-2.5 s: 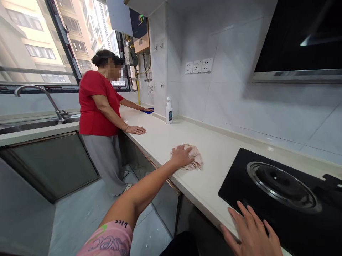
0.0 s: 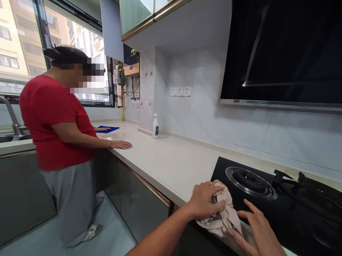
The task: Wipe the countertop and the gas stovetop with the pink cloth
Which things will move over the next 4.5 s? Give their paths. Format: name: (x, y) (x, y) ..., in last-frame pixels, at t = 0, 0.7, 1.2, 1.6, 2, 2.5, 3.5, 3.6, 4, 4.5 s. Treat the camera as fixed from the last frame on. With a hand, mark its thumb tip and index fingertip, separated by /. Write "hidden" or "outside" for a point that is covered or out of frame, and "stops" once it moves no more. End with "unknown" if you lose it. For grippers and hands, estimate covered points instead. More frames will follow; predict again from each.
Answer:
pink cloth: (219, 209) (218, 210) (253, 225) (231, 188) (221, 171) (226, 178) (244, 199) (254, 207) (244, 200) (197, 187)
left hand: (222, 204)/(223, 187) (190, 182)/(190, 177) (193, 184)/(192, 179) (194, 184)/(193, 178) (194, 185)/(194, 177) (194, 187)/(195, 177) (193, 184)/(192, 179) (193, 184)/(193, 179) (195, 181)/(194, 178) (190, 172)/(191, 172)
right hand: (231, 222)/(235, 211) (208, 205)/(209, 195) (239, 225)/(240, 209) unknown

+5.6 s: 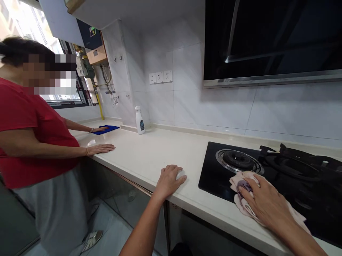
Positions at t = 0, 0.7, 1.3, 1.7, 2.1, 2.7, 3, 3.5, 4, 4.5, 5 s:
pink cloth: (256, 198) (223, 196) (279, 209) (222, 197) (253, 213) outside outside outside (264, 222) stops
left hand: (185, 177)/(183, 171) (182, 176)/(181, 171) (182, 175)/(182, 170) (182, 174)/(181, 169) (181, 172)/(180, 168) (182, 173)/(180, 168) (181, 173)/(180, 168) (185, 174)/(185, 169) (231, 195)/(230, 187) (232, 197)/(230, 188) (225, 194)/(221, 181)
right hand: (244, 193)/(240, 185) (218, 200)/(209, 185) (262, 200)/(262, 191) (209, 202)/(208, 188) (245, 219)/(238, 202) outside (326, 249)/(320, 233) (336, 247)/(336, 233) (242, 216)/(243, 204) (246, 219)/(247, 207) (245, 220)/(247, 207)

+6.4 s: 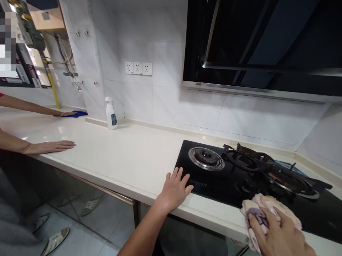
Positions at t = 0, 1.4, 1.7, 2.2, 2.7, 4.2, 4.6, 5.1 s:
pink cloth: (268, 222) (237, 208) (192, 197) (187, 203) (205, 210) (205, 212) stops
left hand: (192, 186)/(189, 175) (172, 181)/(171, 171) (170, 181)/(170, 173) stops
right hand: (256, 218)/(260, 208) (225, 209)/(230, 201) (181, 198)/(183, 187) (182, 208)/(179, 195) (198, 222)/(197, 205) stops

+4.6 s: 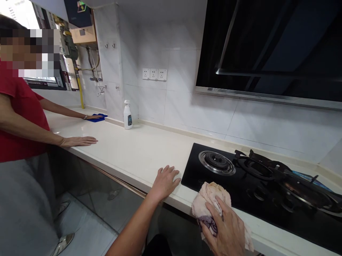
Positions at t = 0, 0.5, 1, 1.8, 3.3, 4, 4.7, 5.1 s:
pink cloth: (216, 212) (216, 213) (216, 213) (216, 212) (216, 213) (217, 217) (222, 190) (192, 186)
right hand: (208, 219)/(208, 205) (208, 219)/(208, 205) (207, 220)/(208, 205) (207, 220)/(207, 205) (207, 220)/(207, 205) (212, 219)/(212, 206) (212, 193)/(213, 181) (181, 195)/(182, 181)

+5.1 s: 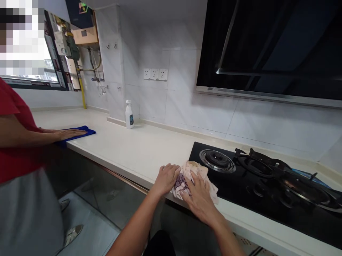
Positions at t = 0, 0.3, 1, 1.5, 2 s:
pink cloth: (193, 183) (194, 187) (210, 189) (161, 169) (148, 168)
left hand: (180, 171)/(182, 169) (176, 170)/(177, 162) (223, 197)/(218, 184) (165, 166)/(164, 162) (156, 165)/(153, 162)
right hand: (183, 192)/(184, 178) (219, 187)/(214, 179) (235, 207)/(234, 193) (232, 207)/(235, 192) (238, 211)/(233, 194)

